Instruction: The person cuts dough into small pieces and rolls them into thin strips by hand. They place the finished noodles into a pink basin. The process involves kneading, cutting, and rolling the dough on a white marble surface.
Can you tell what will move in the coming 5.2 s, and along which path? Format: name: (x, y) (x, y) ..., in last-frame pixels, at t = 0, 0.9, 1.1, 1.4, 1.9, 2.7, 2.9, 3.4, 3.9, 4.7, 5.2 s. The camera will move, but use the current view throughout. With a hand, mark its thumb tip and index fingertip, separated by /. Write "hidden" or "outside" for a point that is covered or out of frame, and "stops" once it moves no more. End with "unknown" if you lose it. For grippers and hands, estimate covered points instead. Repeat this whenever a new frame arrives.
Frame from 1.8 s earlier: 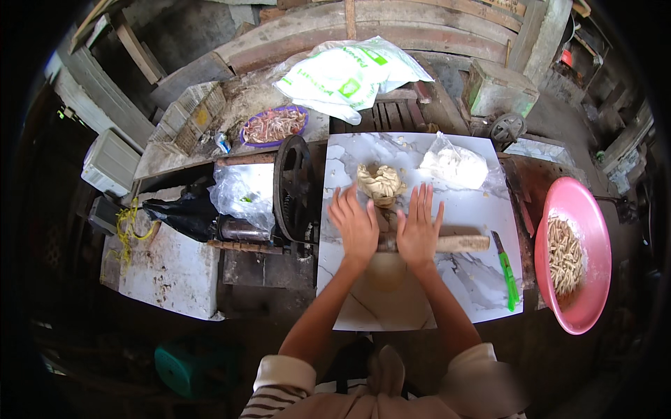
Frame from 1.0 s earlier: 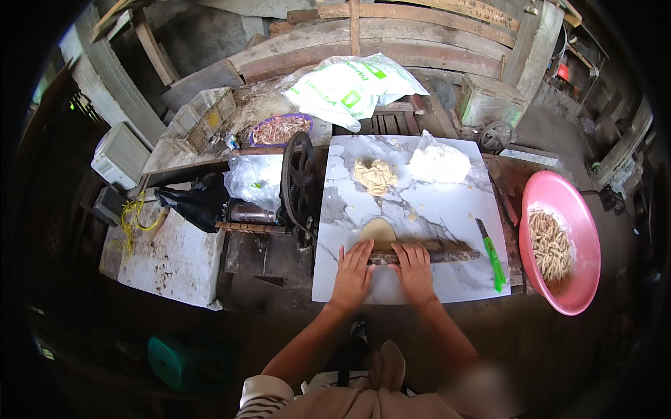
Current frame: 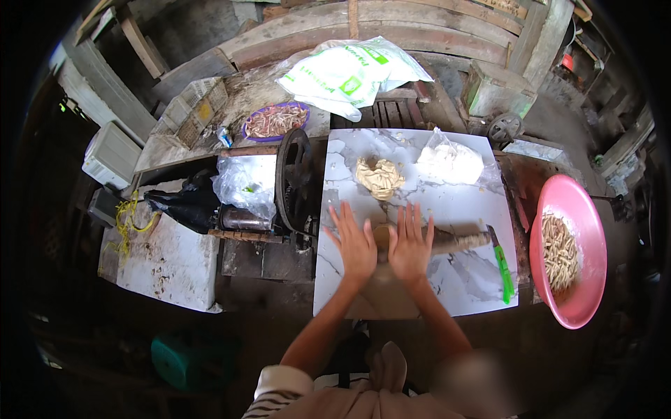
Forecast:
wooden rolling pin: (433, 246) (431, 239) (424, 220) (430, 227) (472, 195) (468, 200) stops
green-handled knife: (502, 265) (502, 265) (502, 265) (502, 265) (498, 261) (492, 254) (482, 263) (422, 248) (420, 244) (423, 232) (461, 237)
left hand: (366, 222)/(344, 204) (380, 224)/(362, 201) (380, 195)/(369, 175) (393, 246)/(394, 218) (432, 208)/(439, 184) (482, 257)/(495, 233) (472, 255)/(466, 224) (378, 249)/(374, 224) (369, 271)/(362, 242) (370, 264)/(365, 239) (374, 251)/(366, 233)
right hand: (392, 230)/(403, 209) (389, 226)/(404, 201) (385, 192)/(393, 172) (399, 242)/(395, 223) (459, 207)/(459, 186) (483, 263)/(494, 252) (470, 261)/(478, 255) (417, 250)/(419, 243) (399, 244)/(398, 239) (399, 240)/(400, 240) (438, 242)/(443, 241)

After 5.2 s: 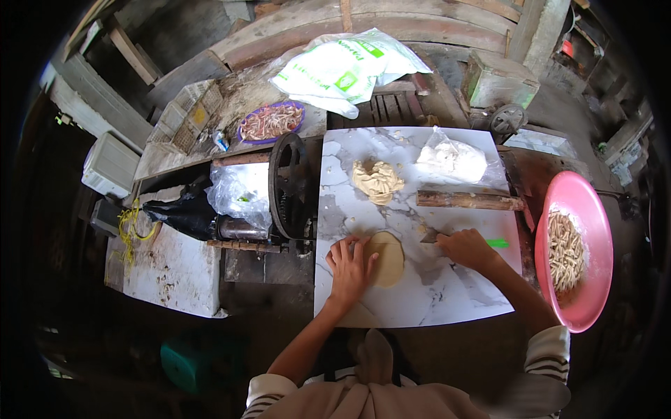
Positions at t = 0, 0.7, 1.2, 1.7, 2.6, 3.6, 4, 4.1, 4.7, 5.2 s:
green-handled knife: (465, 241) (452, 249) (452, 249) (439, 255) (406, 281) (398, 310) (444, 290) (448, 276) (452, 280) (452, 280)
short dough trimming: (382, 238) (389, 222) (387, 197) hidden hidden hidden hidden hidden hidden hidden
thin dough trimming: hidden hidden hidden hidden hidden hidden (404, 258) (405, 250) (392, 213) (382, 195)
left hand: (376, 256)/(367, 238) (382, 220)/(381, 214) (379, 205)/(370, 201) (392, 249)/(399, 232) (393, 247)/(401, 230) (397, 262)/(403, 243) (400, 255)/(403, 249) (400, 255)/(402, 250) (385, 212)/(380, 207) (375, 194)/(362, 188)
right hand: (442, 245)/(447, 244) (390, 230)/(394, 220) (402, 203)/(412, 190) (431, 258)/(438, 243) (406, 292)/(412, 249) (396, 326)/(410, 291) (441, 300)/(452, 275) (446, 283)/(455, 262) (398, 216)/(400, 211) (398, 195)/(402, 192)

